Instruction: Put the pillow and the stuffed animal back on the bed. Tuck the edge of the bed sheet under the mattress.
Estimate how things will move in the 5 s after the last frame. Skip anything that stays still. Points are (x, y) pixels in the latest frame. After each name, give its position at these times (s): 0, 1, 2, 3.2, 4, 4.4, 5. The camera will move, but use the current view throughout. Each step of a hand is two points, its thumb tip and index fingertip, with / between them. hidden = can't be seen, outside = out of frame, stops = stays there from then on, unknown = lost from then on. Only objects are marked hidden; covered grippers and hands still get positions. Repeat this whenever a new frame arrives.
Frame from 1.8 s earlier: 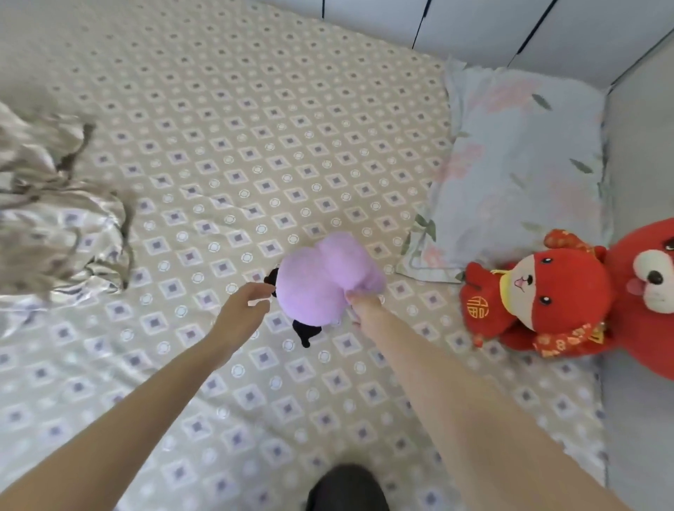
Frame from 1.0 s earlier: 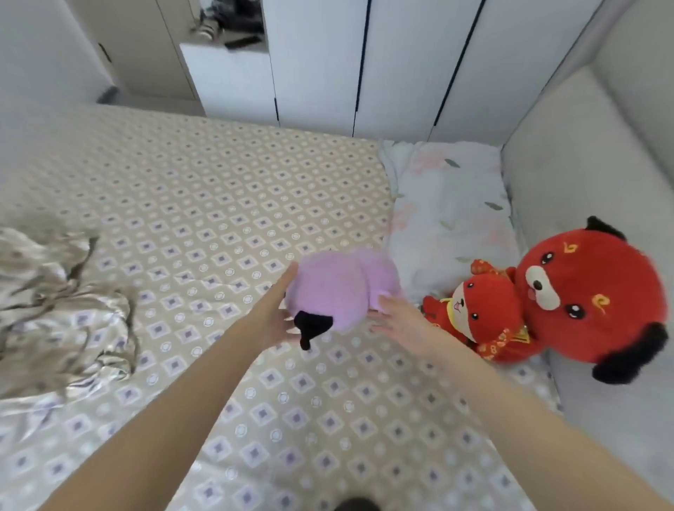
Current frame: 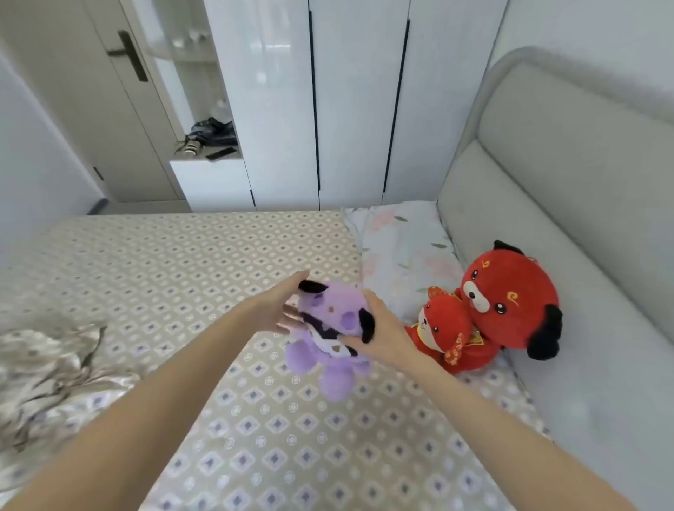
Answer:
purple plush toy with black ears: (331, 332) (389, 335) stops
left hand: (310, 275)/(313, 298) (359, 295)/(363, 298) (318, 291)/(330, 283) unknown
right hand: (335, 335)/(345, 294) (389, 332)/(418, 329) (403, 331)/(406, 315) unknown

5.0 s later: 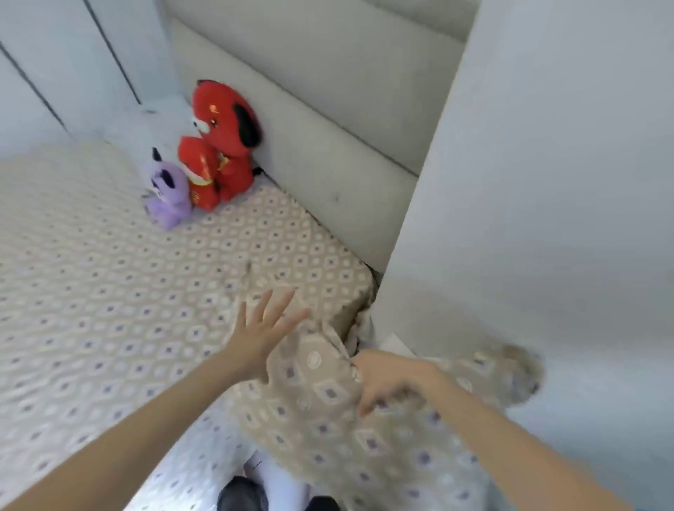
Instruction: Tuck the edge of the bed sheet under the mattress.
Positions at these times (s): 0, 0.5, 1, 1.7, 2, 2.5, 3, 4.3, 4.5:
beige diamond-patterned pillow: (369, 421) (115, 385) (45, 341) (121, 349) (121, 349) (114, 363) (87, 335) (272, 249) (263, 255)
left hand: (272, 380)/(303, 302) (39, 363)/(36, 331) outside (91, 339)/(83, 326) (73, 345)/(67, 337) (35, 340)/(29, 321) (3, 312)/(0, 283) (214, 232)/(198, 242) (214, 244)/(200, 243)
right hand: (359, 415)/(359, 387) (120, 359)/(117, 325) (79, 275)/(84, 257) (131, 330)/(127, 315) (138, 326)/(137, 313) (107, 316)/(134, 297) (79, 306)/(87, 300) (286, 197)/(296, 190) (282, 218)/(287, 206)

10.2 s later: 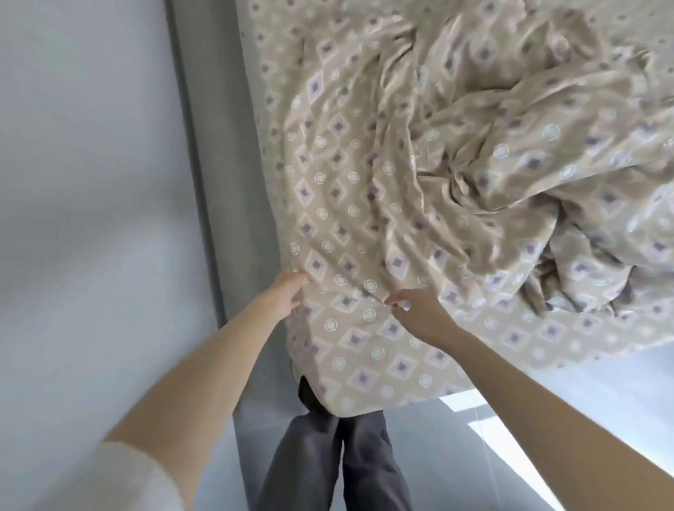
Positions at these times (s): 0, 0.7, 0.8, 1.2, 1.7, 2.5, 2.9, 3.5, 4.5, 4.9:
loose beige patterned sheet: (484, 169) (496, 168) (502, 164) (560, 167) (609, 161) (628, 100) (610, 158) (604, 165) (637, 121) (583, 143)
left hand: (308, 276)/(297, 270) (345, 230)/(332, 255) (356, 215)/(340, 247) (649, 139)/(576, 232) unknown
right hand: (399, 306)/(386, 302) (419, 316)/(404, 307) (426, 322)/(413, 302) (472, 341)/(518, 252) (652, 246)/(660, 200) unknown

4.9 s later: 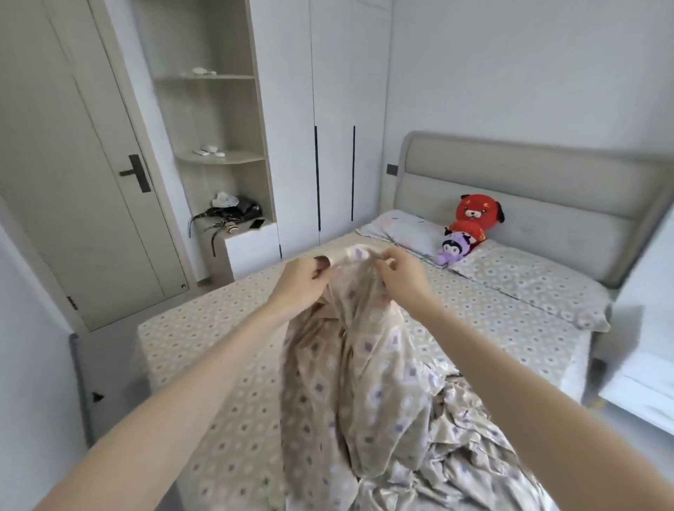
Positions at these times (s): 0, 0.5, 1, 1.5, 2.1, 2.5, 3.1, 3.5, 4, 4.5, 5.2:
loose beige patterned sheet: (374, 395) (365, 382) (370, 309) (363, 348) (364, 372) (360, 356) (352, 326) (354, 324) (350, 321) (347, 291) (352, 316)
left hand: (334, 266)/(331, 283) (370, 219)/(372, 229) (316, 141)/(325, 147) (344, 232)/(347, 244) (368, 202)/(365, 229) (311, 171)/(322, 185) (315, 156)/(329, 163) (336, 152)/(351, 163) (333, 157)/(348, 167) (309, 145)/(324, 150) (346, 248)/(333, 225)
right hand: (377, 260)/(377, 264) (382, 308)/(400, 303) (439, 153)/(424, 164) (383, 206)/(376, 215) (351, 289)/(364, 294) (411, 245)/(388, 244) (396, 216)/(395, 216) (364, 230)/(367, 222) (358, 240)/(383, 252) (432, 154)/(416, 155) (367, 172)/(359, 180)

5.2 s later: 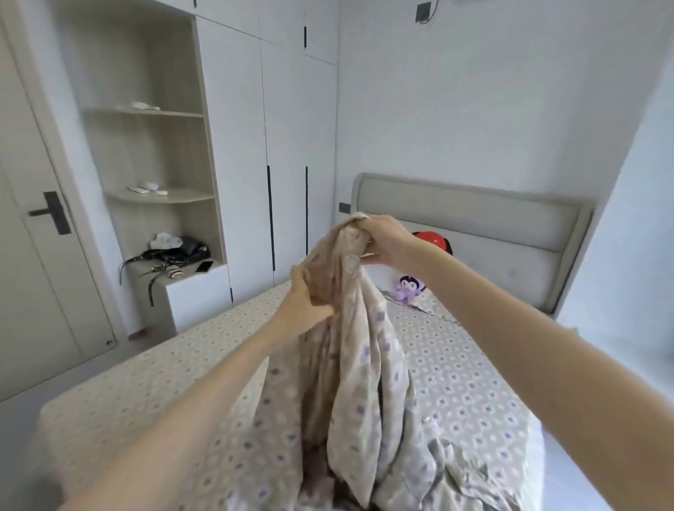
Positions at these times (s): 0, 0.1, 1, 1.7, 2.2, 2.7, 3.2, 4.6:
loose beige patterned sheet: (348, 390) (352, 394) (337, 395) (343, 388) (346, 382) (387, 397) (395, 420) outside
left hand: (333, 307)/(316, 281) (339, 313)/(341, 297) (331, 233)/(319, 248) (309, 230)/(310, 239) (307, 216)/(313, 220) (357, 328)/(381, 306) (376, 335)/(374, 334) (234, 405)/(259, 409)
right hand: (354, 223)/(346, 231) (353, 226)/(347, 233) (378, 308)/(374, 322) (366, 297)/(363, 285) (382, 279)/(382, 297) (413, 211)/(404, 233) (413, 226)/(423, 250) (346, 451)/(328, 403)

